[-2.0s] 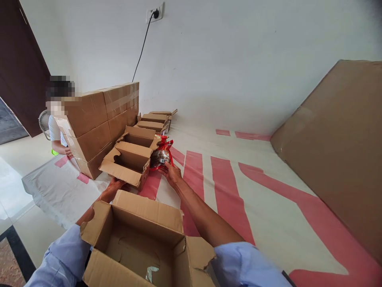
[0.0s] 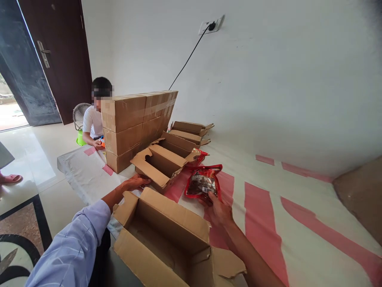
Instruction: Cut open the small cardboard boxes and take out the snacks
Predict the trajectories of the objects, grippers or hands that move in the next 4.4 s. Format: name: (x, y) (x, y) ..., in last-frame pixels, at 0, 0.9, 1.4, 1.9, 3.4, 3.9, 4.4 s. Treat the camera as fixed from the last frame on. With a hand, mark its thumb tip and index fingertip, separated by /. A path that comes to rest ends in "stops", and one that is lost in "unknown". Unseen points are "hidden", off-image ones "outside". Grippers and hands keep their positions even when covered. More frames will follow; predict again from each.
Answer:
red snack packet: (202, 184) (205, 208) (162, 198) (171, 200) hidden hidden hidden
empty open small cardboard box: (167, 243) (151, 223) (114, 205) (129, 209) (139, 191) (139, 189) (140, 184)
left hand: (153, 183)/(148, 185) (135, 245)/(131, 247) (103, 229)/(97, 232) (121, 230)/(113, 233) (125, 206)/(134, 197) (124, 198)/(134, 192) (125, 193)/(134, 183)
right hand: (205, 190)/(209, 191) (217, 224)/(209, 224) (169, 204)/(162, 201) (167, 203)/(162, 194) (157, 195)/(158, 195) (159, 195)/(160, 196) unknown

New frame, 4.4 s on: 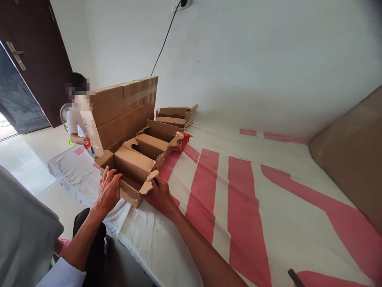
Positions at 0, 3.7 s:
green utility knife: (296, 278) (232, 237)
left hand: (114, 186)/(122, 176) (130, 195)/(107, 178)

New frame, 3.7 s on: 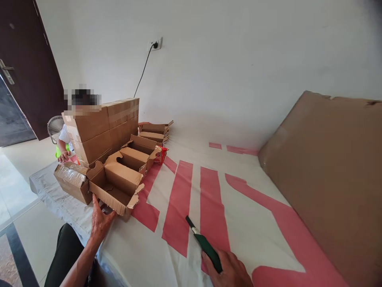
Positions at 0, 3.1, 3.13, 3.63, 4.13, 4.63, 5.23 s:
empty open small cardboard box: (116, 190) (123, 174) stops
taped small cardboard box with yellow snack: (75, 181) (78, 189) (79, 189) (85, 199) (117, 229) (134, 233) (134, 231)
left hand: (116, 209)/(93, 192) (67, 180)/(60, 178) (67, 177)/(60, 176) (76, 183)/(74, 182) (98, 210)/(99, 207) (114, 215)/(119, 204) (120, 208)/(121, 206)

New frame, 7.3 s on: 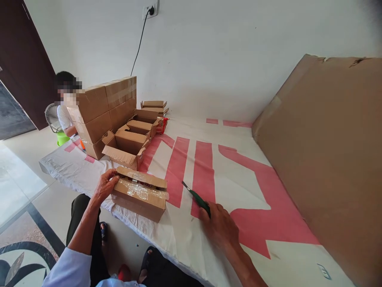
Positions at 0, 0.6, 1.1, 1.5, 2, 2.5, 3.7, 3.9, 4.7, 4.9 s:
taped small cardboard box with yellow snack: (139, 194) (147, 193) stops
green utility knife: (198, 200) (190, 187) (209, 197) (207, 199) (205, 201) (176, 182) (175, 171) (175, 171) (182, 183) (169, 185)
left hand: (121, 176)/(122, 174) (124, 179)/(128, 178) (141, 181)/(137, 181) (146, 175)/(140, 177) (140, 179)/(147, 169) (136, 185)/(141, 188) (140, 169)/(144, 174) (140, 169)/(143, 174) (149, 163)/(145, 164) (150, 165)/(145, 165)
right hand: (203, 207)/(202, 206) (199, 192)/(196, 199) (215, 204)/(212, 208) (215, 207)/(210, 213) (215, 210)/(209, 214) (183, 186)/(186, 198) (182, 176)/(174, 180) (182, 175)/(173, 178) (190, 187)/(185, 187) (181, 191)/(171, 185)

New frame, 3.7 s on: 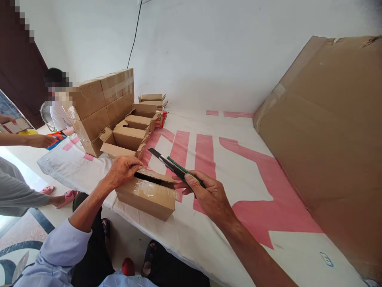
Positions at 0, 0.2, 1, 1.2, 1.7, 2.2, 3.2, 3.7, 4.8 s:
green utility knife: (177, 168) (176, 168) (184, 180) (170, 182) (155, 179) (170, 185) (217, 182) (231, 200) outside
strip of clear tape: hidden hidden (141, 162) (141, 163) (142, 165) (141, 167) (162, 183) (195, 217) hidden
left hand: (140, 167)/(144, 172) (139, 166)/(142, 171) (149, 160)/(144, 161) (149, 162)/(144, 162) (149, 161)/(147, 163) (147, 164)/(143, 165) (167, 168)/(159, 172) (194, 221)/(206, 222) outside
right hand: (184, 172)/(175, 176) (183, 172)/(174, 175) (192, 184)/(187, 184) (182, 188)/(173, 182) (168, 187)/(161, 177) (181, 192)/(175, 182) (198, 192)/(195, 188) (199, 207)/(201, 208) (377, 248)/(377, 249)

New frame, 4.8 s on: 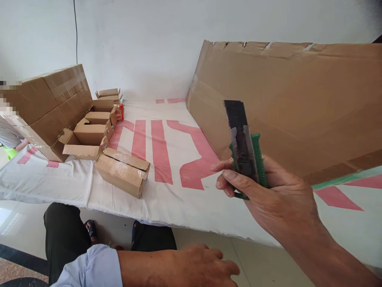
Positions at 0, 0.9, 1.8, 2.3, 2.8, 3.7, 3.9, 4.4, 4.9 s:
taped small cardboard box with yellow snack: (122, 171) (122, 169) (120, 169) (128, 173) (127, 174) (127, 178) (130, 178) (126, 196) (124, 197)
green utility knife: (244, 149) (148, 163) (132, 158) (144, 166) (154, 170) (183, 189) (182, 198) (182, 198) hidden
left hand: (220, 285)/outside (136, 187)/(135, 179) (146, 188)/(135, 167) (130, 176)/(123, 161) (111, 181)/(110, 186) (114, 185)/(116, 160) (118, 191)/(115, 157) (115, 190)/(109, 174) (93, 188)/(98, 167)
right hand: (221, 167)/(227, 169) (143, 177)/(146, 179) (142, 176)/(146, 181) (149, 181)/(153, 186) (159, 184)/(162, 191) (189, 194)/(191, 192) (162, 180)/(164, 172) (142, 197)/(144, 170) (166, 182)/(160, 173)

